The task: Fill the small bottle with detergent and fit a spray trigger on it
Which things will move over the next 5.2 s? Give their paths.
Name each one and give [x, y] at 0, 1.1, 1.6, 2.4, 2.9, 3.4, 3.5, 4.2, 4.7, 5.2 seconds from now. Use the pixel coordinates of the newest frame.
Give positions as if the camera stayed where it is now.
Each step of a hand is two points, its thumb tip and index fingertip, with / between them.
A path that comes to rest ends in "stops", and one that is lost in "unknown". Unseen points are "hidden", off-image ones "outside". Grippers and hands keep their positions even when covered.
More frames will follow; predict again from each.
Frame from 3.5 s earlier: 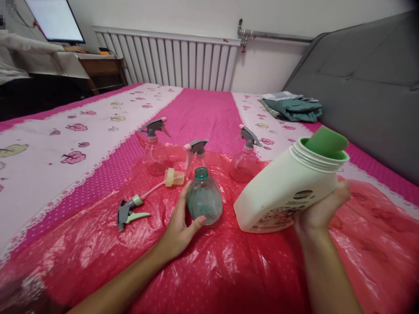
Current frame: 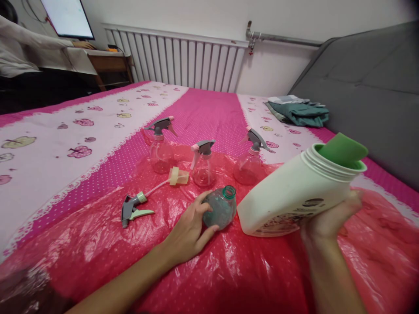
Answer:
left hand: [215, 226]/[214, 209] [218, 227]/[210, 203] [219, 227]/[214, 195] stops
right hand: [364, 186]/[319, 172] [368, 189]/[316, 180] [366, 190]/[318, 177] [364, 192]/[320, 179] [373, 191]/[315, 177] [368, 190]/[319, 182] [368, 190]/[320, 182] [366, 192]/[318, 180] [365, 192]/[319, 180] [366, 189]/[317, 178]

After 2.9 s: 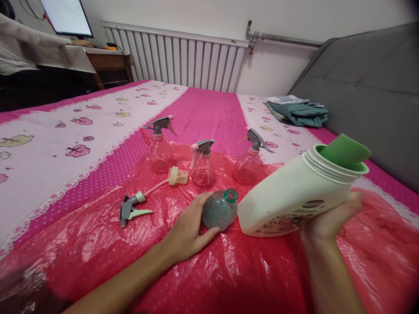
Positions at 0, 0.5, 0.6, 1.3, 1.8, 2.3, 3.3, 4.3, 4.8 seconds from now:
white detergent jug with green spout: [300, 197] [300, 197] [300, 197] [300, 197] [301, 197] [301, 197] [301, 197] [301, 197] [309, 196]
right hand: [372, 192]/[314, 178] [367, 190]/[318, 182] [367, 190]/[319, 182] [365, 192]/[317, 180] [364, 192]/[318, 180] [365, 189]/[316, 178] [363, 190]/[312, 177] [364, 191]/[311, 175] [387, 181]/[347, 190]

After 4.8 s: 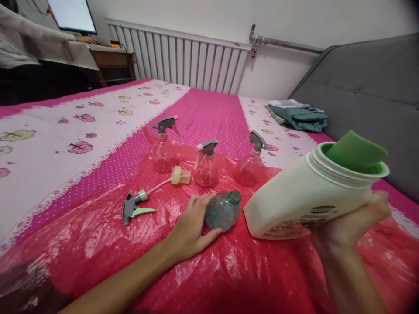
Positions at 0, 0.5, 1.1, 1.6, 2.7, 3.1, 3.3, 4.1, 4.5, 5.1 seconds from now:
white detergent jug with green spout: [310, 199] [332, 204] [341, 210] [342, 201] [344, 199] [345, 199] [345, 200] [344, 198] hidden hidden
left hand: [220, 228]/[218, 195] [221, 228]/[218, 196] [221, 229]/[219, 197] [222, 229]/[221, 197] [223, 230]/[221, 198] [222, 230]/[221, 197] [222, 230]/[221, 197] [222, 230]/[221, 197] [219, 228]/[218, 197] [209, 224]/[214, 195]
right hand: [386, 186]/[347, 193] [347, 190]/[355, 211] [330, 200]/[355, 216] [329, 193]/[341, 209] [330, 190]/[346, 207] [330, 191]/[345, 209] [329, 190]/[347, 206] [330, 191]/[349, 208] unknown

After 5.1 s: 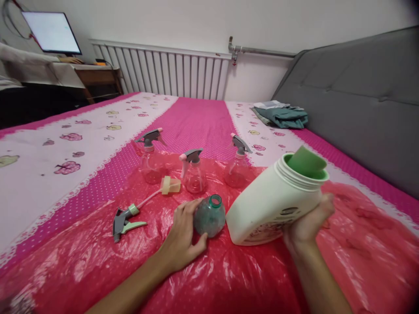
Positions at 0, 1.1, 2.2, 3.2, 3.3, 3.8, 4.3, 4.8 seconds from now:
white detergent jug with green spout: hidden [264, 207] [273, 208] [278, 207] stops
left hand: [202, 232]/[204, 201] [196, 230]/[202, 206] [162, 228]/[168, 226] [118, 215]/[130, 214] [119, 216]/[129, 215] [117, 216]/[125, 217] [122, 210]/[125, 212] [132, 213]/[129, 220]

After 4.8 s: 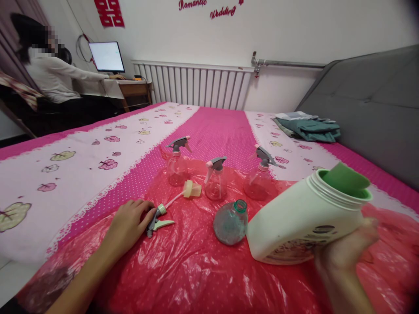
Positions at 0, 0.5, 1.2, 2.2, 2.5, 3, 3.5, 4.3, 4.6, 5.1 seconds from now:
left hand: [158, 208]/[154, 215] [164, 211]/[155, 215] [163, 210]/[155, 216] [163, 211]/[155, 216] [163, 211]/[156, 216] [163, 211]/[156, 216] [163, 210]/[156, 216] [163, 210]/[156, 216] [163, 210]/[156, 216] [174, 217]/[173, 208]
right hand: [368, 216]/[348, 220] [372, 219]/[340, 217] [374, 219]/[340, 218] [376, 221]/[346, 220] [373, 220]/[347, 226] [373, 221]/[343, 222] [373, 218]/[340, 216] [375, 216]/[338, 216] [375, 217]/[338, 217] [369, 214]/[332, 215]

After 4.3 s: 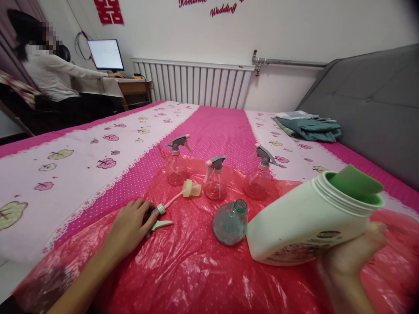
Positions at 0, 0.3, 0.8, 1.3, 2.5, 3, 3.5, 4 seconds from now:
small clear green bottle: [230, 222] [230, 222] [230, 222] [228, 220] [227, 228] [228, 229] [230, 230] [232, 231]
white detergent jug with green spout: [312, 224] [312, 224] [304, 222] [294, 220] [318, 220] [345, 232] [349, 225] [361, 225]
left hand: [161, 210]/[154, 216] [162, 210]/[155, 216] [172, 217]/[172, 208] [229, 235]/[223, 201] [227, 246]/[225, 209] [226, 247]/[225, 210] stops
right hand: [378, 218]/[340, 217] [378, 219]/[340, 218] [371, 215]/[334, 216] [371, 212]/[318, 201] [386, 199]/[344, 206] [336, 215]/[347, 234] [321, 211]/[336, 231] [333, 213]/[345, 229]

